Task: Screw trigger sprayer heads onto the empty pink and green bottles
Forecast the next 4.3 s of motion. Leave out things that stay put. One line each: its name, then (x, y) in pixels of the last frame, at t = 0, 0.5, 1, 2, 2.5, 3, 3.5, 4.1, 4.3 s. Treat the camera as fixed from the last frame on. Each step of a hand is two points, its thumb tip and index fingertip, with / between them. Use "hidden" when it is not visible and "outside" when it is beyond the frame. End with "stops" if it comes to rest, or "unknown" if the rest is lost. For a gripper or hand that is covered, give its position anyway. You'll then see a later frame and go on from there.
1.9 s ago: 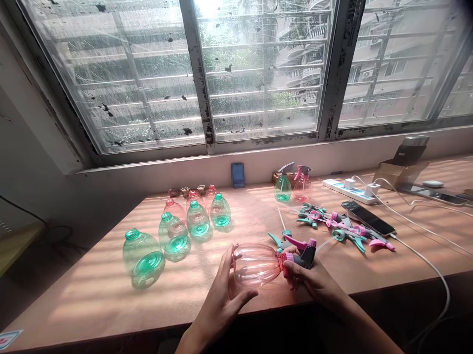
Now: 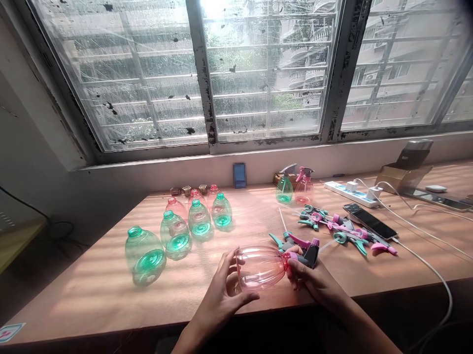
left hand: (257, 294)/(242, 249) (253, 285)/(239, 245) (253, 284)/(240, 245) (251, 284)/(237, 244) (250, 284)/(237, 245) (250, 283)/(236, 244) (251, 283)/(236, 243) (250, 285)/(235, 243) (256, 295)/(234, 243)

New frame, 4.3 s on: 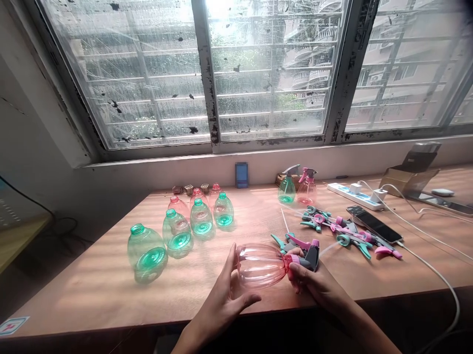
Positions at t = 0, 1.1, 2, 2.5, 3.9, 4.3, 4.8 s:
left hand: (258, 295)/(236, 242) (257, 295)/(236, 244) (252, 287)/(236, 244) (254, 288)/(235, 242) (252, 285)/(237, 243) (255, 288)/(238, 243) (257, 292)/(239, 242)

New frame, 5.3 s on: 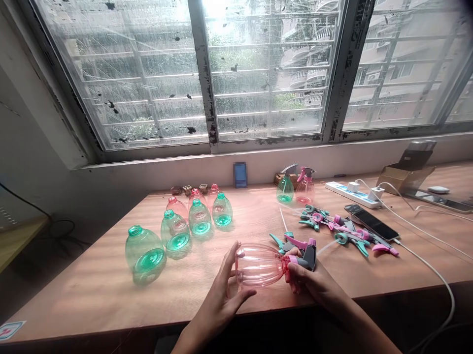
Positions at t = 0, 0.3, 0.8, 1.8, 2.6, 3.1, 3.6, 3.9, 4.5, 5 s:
translucent pink bottle: (259, 265) (258, 267) (258, 267) (258, 268) (257, 269) (259, 268) (261, 262) (258, 269) (260, 271) (260, 277)
left hand: (253, 288)/(237, 243) (252, 289)/(236, 245) (251, 288)/(235, 244) (252, 290)/(236, 244) (253, 289)/(236, 243) (251, 288)/(238, 245) (249, 282)/(236, 244) (250, 285)/(237, 244) (257, 296)/(248, 253) (260, 301)/(250, 257)
right hand: (289, 263)/(291, 264) (287, 265)/(289, 263) (287, 267)/(288, 263) (287, 267)/(288, 261) (286, 268)/(288, 265) (287, 266)/(288, 267) (288, 263)/(290, 268) (287, 268)/(288, 265) (287, 262)/(288, 281) (288, 264)/(288, 283)

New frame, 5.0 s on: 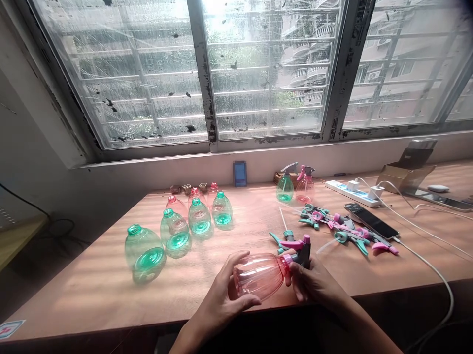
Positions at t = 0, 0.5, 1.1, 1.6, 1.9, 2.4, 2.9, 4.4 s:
translucent pink bottle: (259, 275) (258, 277) (260, 275) (296, 192) (295, 199) stops
pink and gray trigger sprayer head: (302, 252) (308, 262) (307, 255) (320, 188) (302, 178) (295, 175) stops
translucent green bottle: (145, 252) (145, 252) (145, 252) (145, 252) (145, 252) (145, 252) (145, 252) (227, 247)
teal and gray trigger sprayer head: (284, 243) (284, 243) (284, 243) (284, 243) (284, 243) (284, 243) (284, 243) (291, 254)
left hand: (260, 299)/(250, 255) (258, 305)/(244, 252) (262, 307)/(240, 247) (256, 290)/(238, 245) (256, 290)/(240, 246) (255, 290)/(246, 248) (149, 234)/(122, 226) (227, 264)/(215, 237)
right hand: (288, 262)/(288, 282) (293, 273)/(285, 274) (291, 263)/(295, 285) (313, 193)/(315, 194) (296, 185)/(303, 189) (291, 181)/(301, 183) (304, 199)/(313, 193) (297, 253)/(291, 252)

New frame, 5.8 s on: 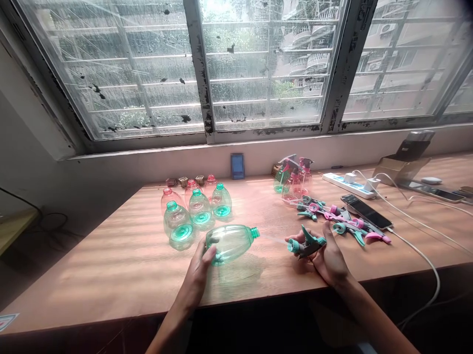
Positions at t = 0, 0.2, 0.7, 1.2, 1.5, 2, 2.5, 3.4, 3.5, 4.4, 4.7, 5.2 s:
translucent green bottle: (231, 243) (245, 252) (258, 254) (259, 259) (258, 257) (258, 268) (258, 264) (259, 262) (257, 268) stops
left hand: (212, 243)/(218, 229) (226, 249)/(230, 234) (245, 263)/(238, 239) (254, 287)/(236, 234) (249, 271)/(238, 237) (250, 275)/(238, 237) (254, 291)/(237, 235) (249, 278)/(231, 234) (237, 264)/(232, 235) (244, 271)/(246, 247) (253, 295)/(238, 239) (243, 274)/(238, 239)
right hand: (329, 222)/(296, 233) (326, 221)/(298, 236) (304, 232)/(291, 241) (287, 258)/(283, 247) (287, 254)/(285, 251) (286, 268)/(285, 258) (289, 261)/(289, 250) (288, 265)/(286, 253) (287, 271)/(284, 259) (288, 272)/(285, 260) (289, 266)/(287, 255) (288, 265)/(286, 254)

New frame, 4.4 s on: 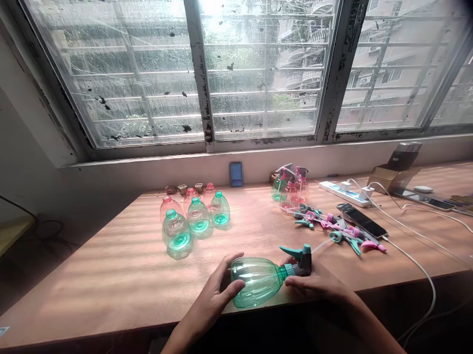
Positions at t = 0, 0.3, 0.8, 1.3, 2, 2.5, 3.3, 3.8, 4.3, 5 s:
translucent green bottle: (256, 281) (258, 276) (258, 280) (259, 278) (260, 273) (259, 269) (259, 270) (259, 270) (262, 274) (260, 268)
teal and gray trigger sprayer head: (302, 261) (303, 258) (303, 257) (304, 254) stops
left hand: (242, 280)/(245, 256) (251, 305)/(237, 247) (242, 284)/(237, 248) (241, 283)/(235, 246) (252, 296)/(241, 248) (249, 291)/(240, 246) (248, 294)/(239, 248) (249, 296)/(238, 247) (250, 300)/(241, 251) (248, 294)/(237, 243)
right hand: (286, 282)/(284, 269) (286, 275)/(285, 264) (286, 275)/(284, 263) (286, 270)/(286, 261) stops

